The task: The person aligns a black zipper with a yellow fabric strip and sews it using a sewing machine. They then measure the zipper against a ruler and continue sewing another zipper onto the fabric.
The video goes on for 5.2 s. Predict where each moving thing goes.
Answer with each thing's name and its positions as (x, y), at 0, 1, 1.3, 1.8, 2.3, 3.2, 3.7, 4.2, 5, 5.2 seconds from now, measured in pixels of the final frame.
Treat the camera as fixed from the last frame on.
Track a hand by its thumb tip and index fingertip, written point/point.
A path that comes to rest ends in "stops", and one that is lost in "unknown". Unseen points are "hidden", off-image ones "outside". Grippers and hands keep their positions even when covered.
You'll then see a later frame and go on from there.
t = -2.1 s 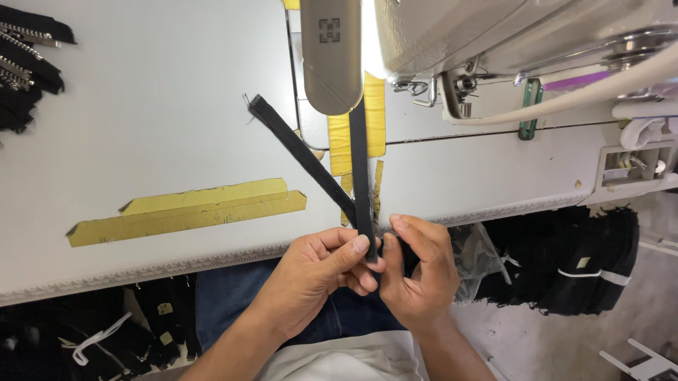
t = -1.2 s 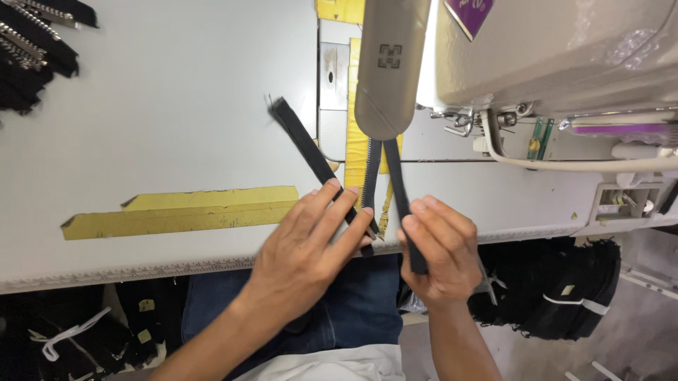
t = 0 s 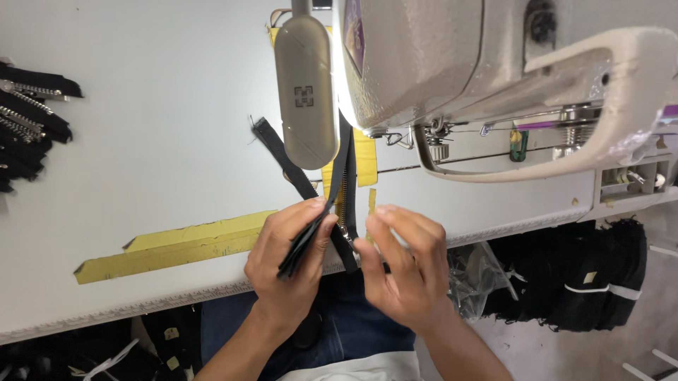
dark fabric strip: (335, 188) (332, 182) (329, 184) (327, 183) (338, 187) (342, 197) (346, 197) (348, 194) (325, 192) (294, 187)
left hand: (330, 220)/(319, 209) (327, 220)/(314, 208) (329, 220)/(316, 208) (317, 235)/(324, 218) (323, 243)/(337, 228) (335, 253)/(346, 237) (352, 252)/(348, 247) (341, 266)/(348, 258) (311, 256)/(300, 247) (260, 234)/(252, 228)
right hand: (360, 243)/(371, 224) (337, 204)/(324, 189) (337, 202)/(322, 189) (332, 211)/(327, 201) (349, 217)/(344, 210) (364, 284)/(364, 276) (360, 285)/(363, 280) (382, 279)/(363, 280) (396, 280)/(397, 270) (400, 273)/(399, 266)

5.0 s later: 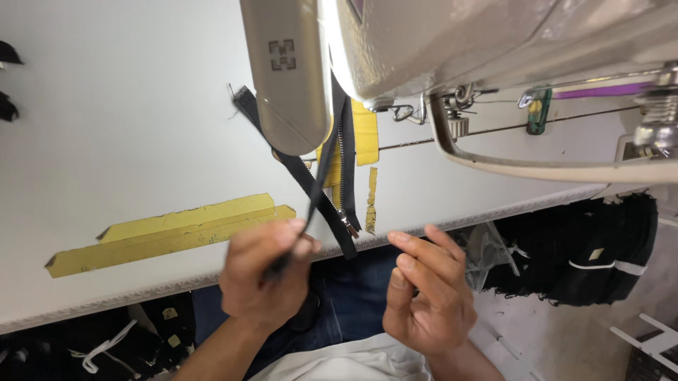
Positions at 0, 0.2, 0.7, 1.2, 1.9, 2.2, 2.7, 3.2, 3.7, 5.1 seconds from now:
black zipper with metal teeth: (307, 184) (307, 184) (307, 184) (307, 184) (307, 184) (307, 184) (297, 178) (295, 185) (324, 208) (311, 192)
dark fabric strip: (321, 175) (285, 170) (301, 177) (321, 170) (336, 166) (353, 172) (338, 166) (342, 160) stops
left hand: (307, 246)/(294, 238) (249, 224)/(239, 218) (287, 241)/(268, 234) (322, 268)/(327, 262) (350, 268)/(361, 260) (352, 263)/(344, 236) (349, 235)/(342, 218) (343, 237)/(340, 226) (328, 142)/(343, 118) (304, 117)/(303, 106)
right hand: (402, 274)/(404, 263) (406, 265)/(405, 259) (351, 233)/(348, 229) (323, 219)/(314, 206) (344, 198)/(336, 190) (358, 196)/(352, 184) (344, 220)/(340, 182) (359, 203)/(337, 183) (348, 202)/(335, 187) (335, 200)/(331, 187)

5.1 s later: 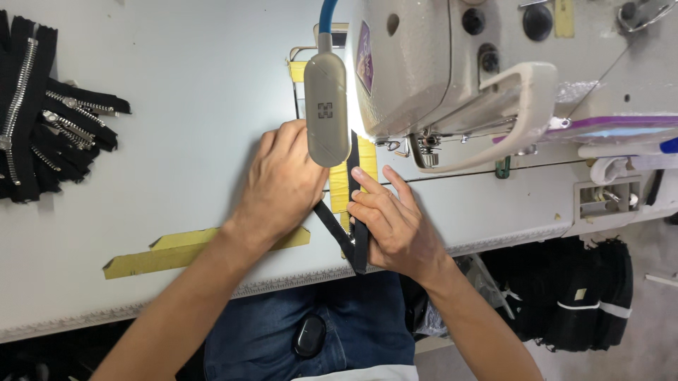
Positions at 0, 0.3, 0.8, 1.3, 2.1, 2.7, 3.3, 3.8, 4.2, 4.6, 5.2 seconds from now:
black zipper with metal teeth: (326, 216) (322, 209) (325, 215) (324, 214) (325, 211) (305, 202) (304, 200) (302, 201) (343, 225) (348, 225) (348, 210)
left hand: (326, 157)/(326, 149) (330, 147)/(318, 149) (336, 152)/(321, 155) (341, 156)/(318, 156) (329, 146)/(331, 127) (354, 234)/(355, 215) (347, 232)/(352, 227) (351, 233)/(352, 227) (332, 197)/(342, 176) (342, 181)/(354, 167) (332, 168)/(343, 146)
right hand: (348, 218)/(345, 208) (348, 218)/(344, 210) (347, 217)/(344, 208) (347, 217)/(344, 207) (351, 206)/(348, 198) (354, 221)/(350, 199) (370, 211)/(351, 200) (363, 212)/(349, 201) (362, 211)/(350, 200) (359, 211)/(352, 198) (362, 182)/(351, 174)

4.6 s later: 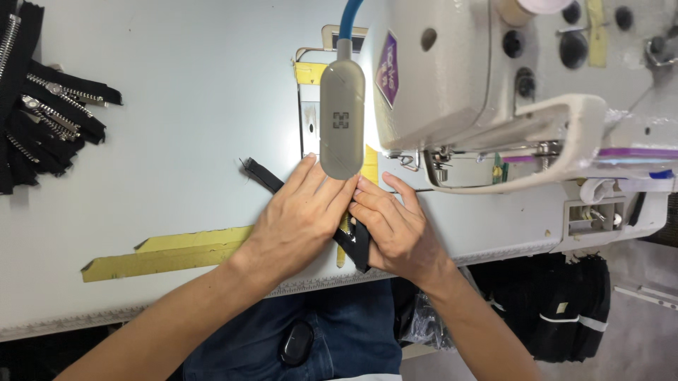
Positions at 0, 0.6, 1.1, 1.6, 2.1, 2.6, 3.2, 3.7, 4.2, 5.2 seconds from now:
black zipper with metal teeth: (343, 233) (344, 217) (343, 208) (351, 181) (351, 181) (351, 181) (351, 181) (351, 181) (341, 204) (376, 181)
dark fabric strip: (355, 196) (356, 195) (357, 189) (342, 172) (324, 171) (330, 169) (363, 178) (389, 192) (371, 175) (326, 177)
left hand: (342, 189)/(355, 175) (332, 174)/(344, 152) (340, 179)/(344, 163) (339, 180)/(345, 151) (338, 162)/(336, 149) (350, 161)/(342, 157) (369, 171)/(364, 172) (347, 165)/(356, 152) (341, 149)/(350, 149) (326, 146)/(326, 159)
right hand: (358, 221)/(351, 206) (362, 190)/(350, 182) (355, 187)/(348, 177) (343, 226)/(322, 211) (385, 203)/(377, 189) (389, 176)/(389, 164) (389, 170)/(392, 169) (384, 185)/(383, 173) (390, 195)/(375, 182) (393, 191)/(391, 178)

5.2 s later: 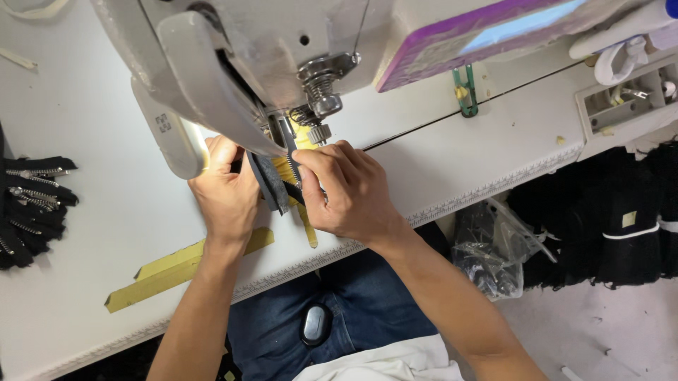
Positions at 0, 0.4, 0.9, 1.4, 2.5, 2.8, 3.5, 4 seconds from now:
black zipper with metal teeth: (290, 159) (297, 165) (285, 183) (280, 187) (285, 171) (278, 193) (274, 190) (269, 189)
dark fabric strip: (264, 169) (279, 170) (288, 165) (288, 170) (295, 176) (289, 185) (288, 169) (282, 167)
left hand: (250, 140)/(257, 152) (263, 143)/(269, 154) (270, 163)/(280, 155) (263, 164)/(275, 153) (248, 158)/(250, 140) (246, 158)/(252, 145) (254, 152)/(256, 161) (246, 158)/(260, 139)
right hand: (305, 164)/(292, 152) (312, 148)/(315, 146) (304, 147)/(309, 142) (305, 147)/(295, 139) (337, 150)/(327, 161) (323, 153)/(312, 164) (305, 152)/(278, 144) (295, 148)/(263, 140)

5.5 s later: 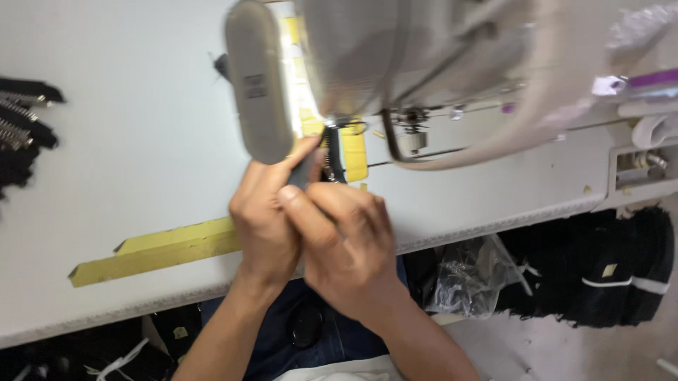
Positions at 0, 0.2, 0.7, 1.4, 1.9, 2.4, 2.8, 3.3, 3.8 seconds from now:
dark fabric strip: (304, 164) (291, 144) (315, 165) (319, 163) (334, 159) (337, 165) (341, 165) (334, 161) (334, 164)
left hand: (309, 163)/(311, 139) (291, 149)/(288, 145) (318, 215)/(306, 181) (311, 202)/(278, 169) (324, 206)/(324, 198) (319, 212)/(329, 215) (335, 198)/(335, 197) (326, 204)/(330, 201) (324, 218)/(320, 198)
right hand: (308, 213)/(292, 192) (314, 211)/(304, 195) (330, 204)/(331, 167) (322, 183)/(330, 166) (332, 185)/(342, 161) (337, 208)/(347, 178) (340, 205)/(353, 183) (340, 198)/(336, 202) (336, 203)/(336, 212)

